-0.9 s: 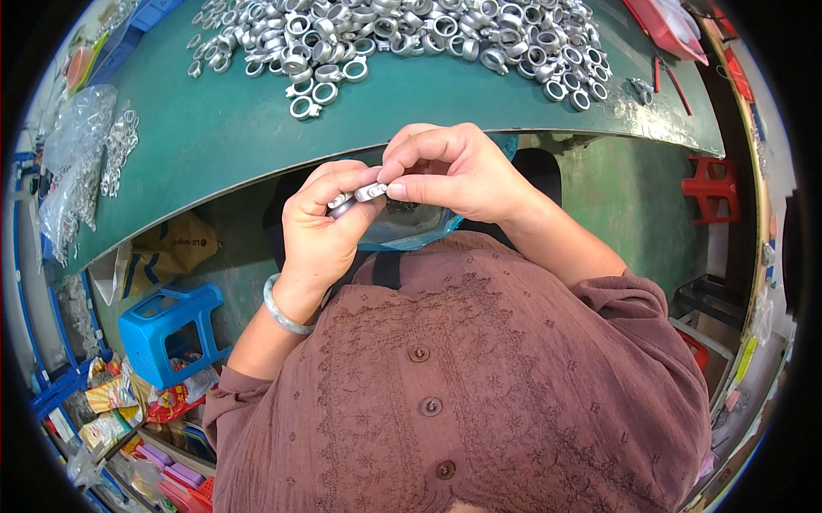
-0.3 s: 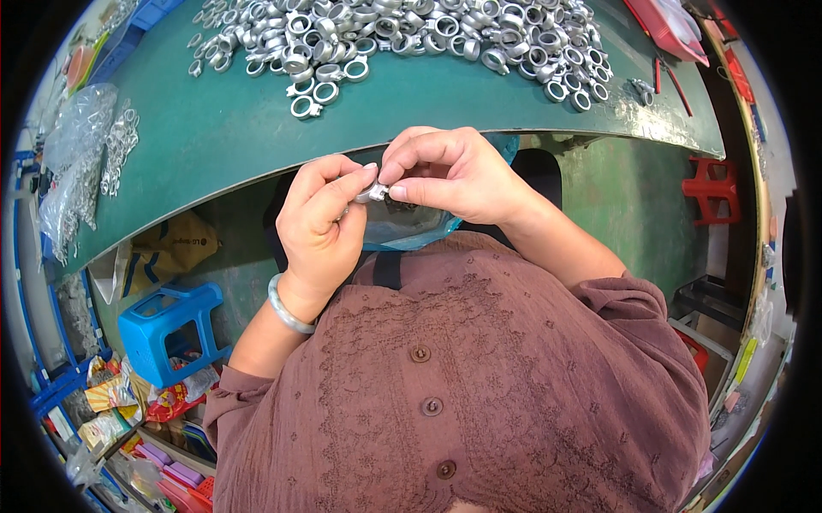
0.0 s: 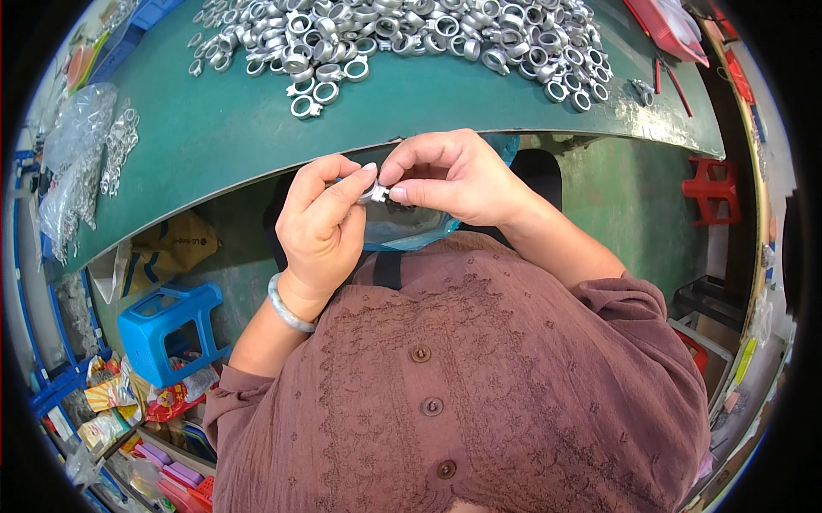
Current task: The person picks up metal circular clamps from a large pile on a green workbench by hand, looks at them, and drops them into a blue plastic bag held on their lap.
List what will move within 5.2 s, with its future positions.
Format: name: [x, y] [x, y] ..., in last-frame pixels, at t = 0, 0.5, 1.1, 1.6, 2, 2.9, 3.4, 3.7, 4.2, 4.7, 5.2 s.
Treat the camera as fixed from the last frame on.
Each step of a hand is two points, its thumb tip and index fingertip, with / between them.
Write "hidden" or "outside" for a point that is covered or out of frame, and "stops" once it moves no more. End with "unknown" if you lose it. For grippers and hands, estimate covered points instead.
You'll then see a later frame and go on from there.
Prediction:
silver metal ring clamp: [372, 194] [375, 194] [375, 195] [397, 194] hidden hidden hidden hidden hidden hidden hidden
silver metal ring clamp: hidden hidden hidden [341, 187] [366, 185] [375, 193] [374, 196] [382, 188] stops
silver metal ring clamp: hidden hidden hidden [340, 200] [347, 208] [365, 231] [362, 226] stops
left hand: [352, 192]/[370, 169] [350, 195]/[371, 169] [355, 194]/[374, 168] [378, 194]/[371, 154] [381, 198]/[389, 167] [380, 194]/[404, 162] [360, 182]/[401, 170] [349, 173]/[396, 178] [354, 173]/[405, 186] [351, 174]/[402, 183] [349, 175]/[394, 184]
right hand: [398, 193]/[387, 183] [398, 193]/[386, 183] [396, 191]/[388, 182] [411, 173]/[406, 173] [388, 182]/[381, 171] [387, 170]/[384, 176] [387, 194]/[382, 184] [392, 184]/[387, 180] [395, 161]/[386, 170] [398, 161]/[385, 165] unknown

